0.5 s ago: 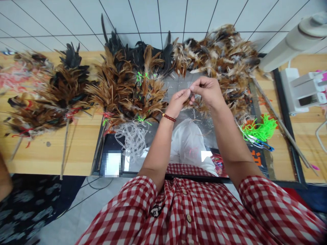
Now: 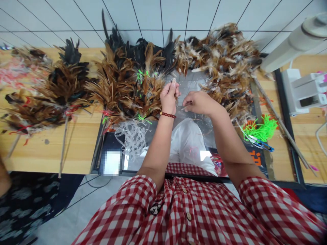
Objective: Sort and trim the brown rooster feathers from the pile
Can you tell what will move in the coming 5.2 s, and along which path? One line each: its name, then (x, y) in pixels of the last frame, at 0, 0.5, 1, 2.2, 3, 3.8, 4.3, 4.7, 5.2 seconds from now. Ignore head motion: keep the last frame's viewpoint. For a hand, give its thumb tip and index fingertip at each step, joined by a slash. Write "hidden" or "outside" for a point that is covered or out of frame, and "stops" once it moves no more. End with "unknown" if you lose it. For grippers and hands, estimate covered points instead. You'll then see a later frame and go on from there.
small bunch of brown feathers: (175, 87) (183, 90) (188, 92) (185, 91) hidden (182, 90) (185, 92) (176, 89) (185, 90)
left hand: (173, 77)/(177, 86) (183, 80)/(183, 87) (189, 83)/(188, 89) (186, 82)/(187, 91) unknown
right hand: (187, 110)/(186, 108) (183, 90)/(191, 81) (185, 88)/(195, 81) (188, 88)/(188, 90) (184, 88)/(191, 91) (184, 85)/(186, 88) (185, 83)/(189, 85) (175, 104)/(182, 104) (193, 96)/(191, 97)

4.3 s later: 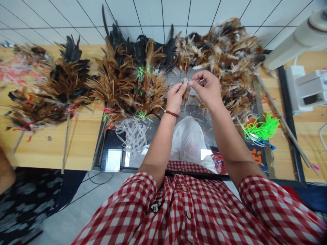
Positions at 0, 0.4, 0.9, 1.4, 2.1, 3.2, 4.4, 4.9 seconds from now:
small bunch of brown feathers: (185, 89) (176, 87) (186, 88) (187, 88) (188, 88) (181, 87) (183, 87) (184, 89)
left hand: (186, 79)/(186, 87) (174, 77)/(178, 81) (185, 78)/(185, 86) (190, 82)/(188, 90) (190, 79)/(188, 89) (183, 77)/(183, 85) (184, 78)/(186, 82) (184, 80)/(186, 85)
right hand: (186, 80)/(190, 83) (176, 102)/(183, 102) (194, 93)/(191, 94) (196, 86)/(192, 89) (191, 79)/(190, 75) (192, 89)/(193, 92) (198, 83)/(198, 87) (188, 84)/(189, 88)

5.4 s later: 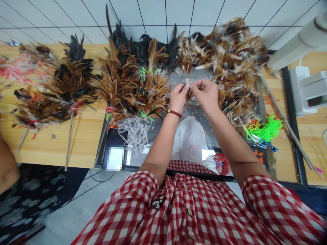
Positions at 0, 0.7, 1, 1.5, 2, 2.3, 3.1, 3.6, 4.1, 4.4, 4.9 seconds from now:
small bunch of brown feathers: (188, 89) (187, 88) (191, 90) (198, 99) (184, 88) (188, 89) (191, 93) (185, 88) (186, 90) (188, 90) (195, 94)
left hand: (190, 81)/(188, 88) (191, 79)/(190, 86) (198, 82)/(193, 92) (209, 91)/(203, 97) (188, 76)/(188, 87) (193, 79)/(190, 89) (195, 87)/(194, 94) (191, 78)/(188, 89) (187, 82)/(188, 86) (190, 80)/(190, 87) (199, 84)/(195, 94)
right hand: (189, 83)/(190, 88) (190, 86)/(191, 82) (191, 85)/(193, 79) (196, 90)/(201, 92) (210, 121)/(209, 120) (215, 126)/(213, 130) (202, 85)/(199, 85) (204, 91)/(200, 93) (191, 93)/(186, 96) (196, 80)/(194, 82) (197, 76)/(202, 83)

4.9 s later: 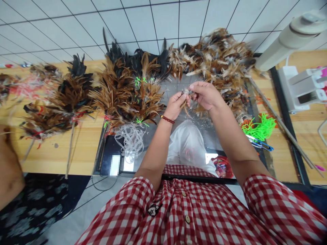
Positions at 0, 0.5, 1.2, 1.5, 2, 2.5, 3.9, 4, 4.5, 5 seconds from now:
small bunch of brown feathers: (186, 99) (184, 98) (186, 103) (189, 102) (177, 96) (179, 95) (187, 101) (186, 99) (178, 94) (180, 93)
left hand: (189, 90)/(186, 99) (186, 88)/(186, 94) (194, 92)/(190, 100) (193, 91)/(191, 99) (178, 83)/(179, 93) (176, 83)/(179, 90) (193, 89)/(190, 98) (192, 89)/(189, 98) (177, 82)/(180, 91) (180, 84)/(182, 88)
right hand: (186, 82)/(191, 88) (183, 91)/(187, 92) (184, 92)/(188, 94) (183, 90)/(190, 94) (191, 70)/(191, 74) (178, 84)/(184, 89) (182, 90)/(189, 92) (184, 87)/(190, 90) (193, 101)/(193, 103) (178, 86)/(181, 91)

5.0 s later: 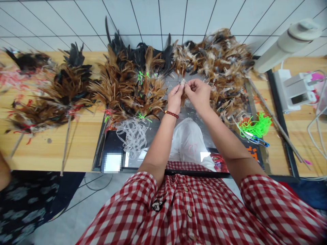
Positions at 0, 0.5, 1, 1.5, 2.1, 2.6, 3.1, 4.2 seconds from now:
small bunch of brown feathers: (183, 90) (186, 90) (195, 95) (188, 94) (183, 92) (184, 95) (188, 97) (187, 96)
left hand: (183, 81)/(185, 85) (187, 81)/(187, 90) (189, 82)/(192, 86) (191, 83)/(190, 91) (183, 80)/(186, 86) (181, 82)/(185, 87) (192, 86)/(191, 95) (193, 85)/(190, 95)
right hand: (183, 82)/(185, 88) (189, 83)/(188, 85) (192, 80)/(196, 86) (190, 86)/(193, 88) (207, 75)/(208, 78) (187, 98)/(189, 98) (207, 85)/(205, 90) (200, 76)/(207, 80)

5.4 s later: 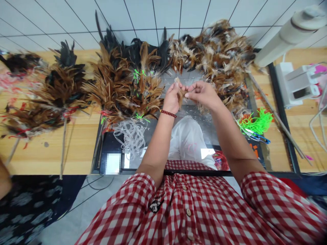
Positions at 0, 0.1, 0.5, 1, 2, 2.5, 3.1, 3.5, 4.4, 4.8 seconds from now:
small bunch of brown feathers: (180, 91) (182, 92) (190, 101) (183, 95) (187, 96) (182, 95) (189, 103) (188, 99) (188, 97) (184, 92)
left hand: (179, 78)/(182, 86) (181, 79)/(183, 87) (196, 86)/(192, 95) (183, 80)/(185, 88) (191, 83)/(191, 88) (186, 80)/(186, 89) (199, 92)/(191, 101) (195, 84)/(190, 95) (189, 80)/(190, 90) (181, 77)/(183, 86)
right hand: (182, 93)/(189, 90) (188, 87)/(191, 86) (192, 86)/(191, 91) (191, 123)/(192, 123) (193, 82)/(197, 84) (194, 88)/(193, 87) (194, 89)/(191, 94) (197, 91)/(193, 94) (197, 72)/(197, 76) (182, 86)/(184, 87)

